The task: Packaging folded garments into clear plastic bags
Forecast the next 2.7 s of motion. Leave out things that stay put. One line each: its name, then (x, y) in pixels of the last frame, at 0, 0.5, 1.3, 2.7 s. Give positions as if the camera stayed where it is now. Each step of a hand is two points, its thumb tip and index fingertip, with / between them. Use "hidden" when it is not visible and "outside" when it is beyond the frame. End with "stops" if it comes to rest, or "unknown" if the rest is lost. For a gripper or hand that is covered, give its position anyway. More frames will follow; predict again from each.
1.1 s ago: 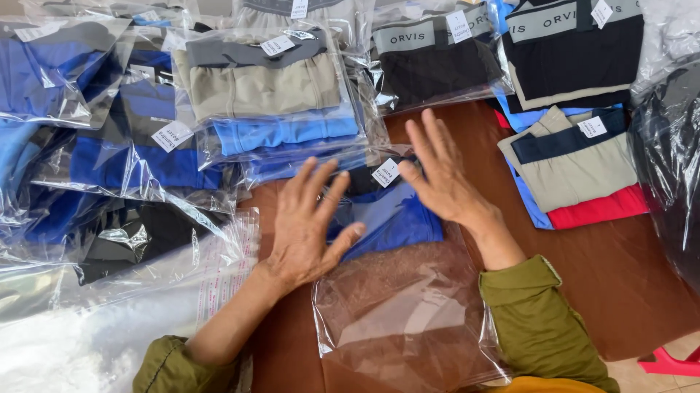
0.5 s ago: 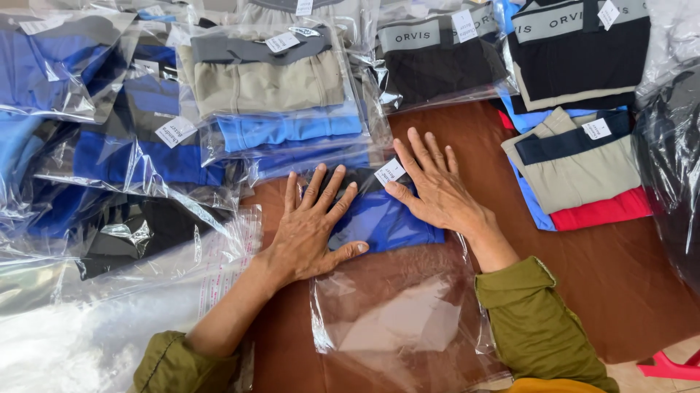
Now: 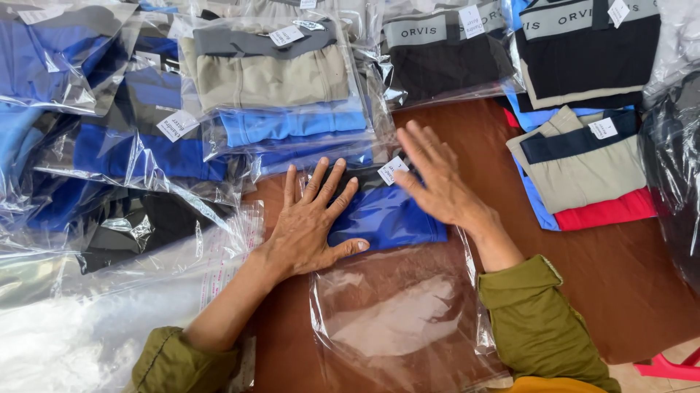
blue boxer briefs in a clear plastic bag: (392, 240) (390, 239) (434, 223) (429, 217)
left hand: (369, 246)/(356, 180) (330, 201)/(308, 207) (361, 230)/(359, 227) (371, 227)/(370, 221)
right hand: (394, 176)/(398, 131) (430, 157)/(435, 151) (495, 139)/(490, 147) (476, 150)/(465, 144)

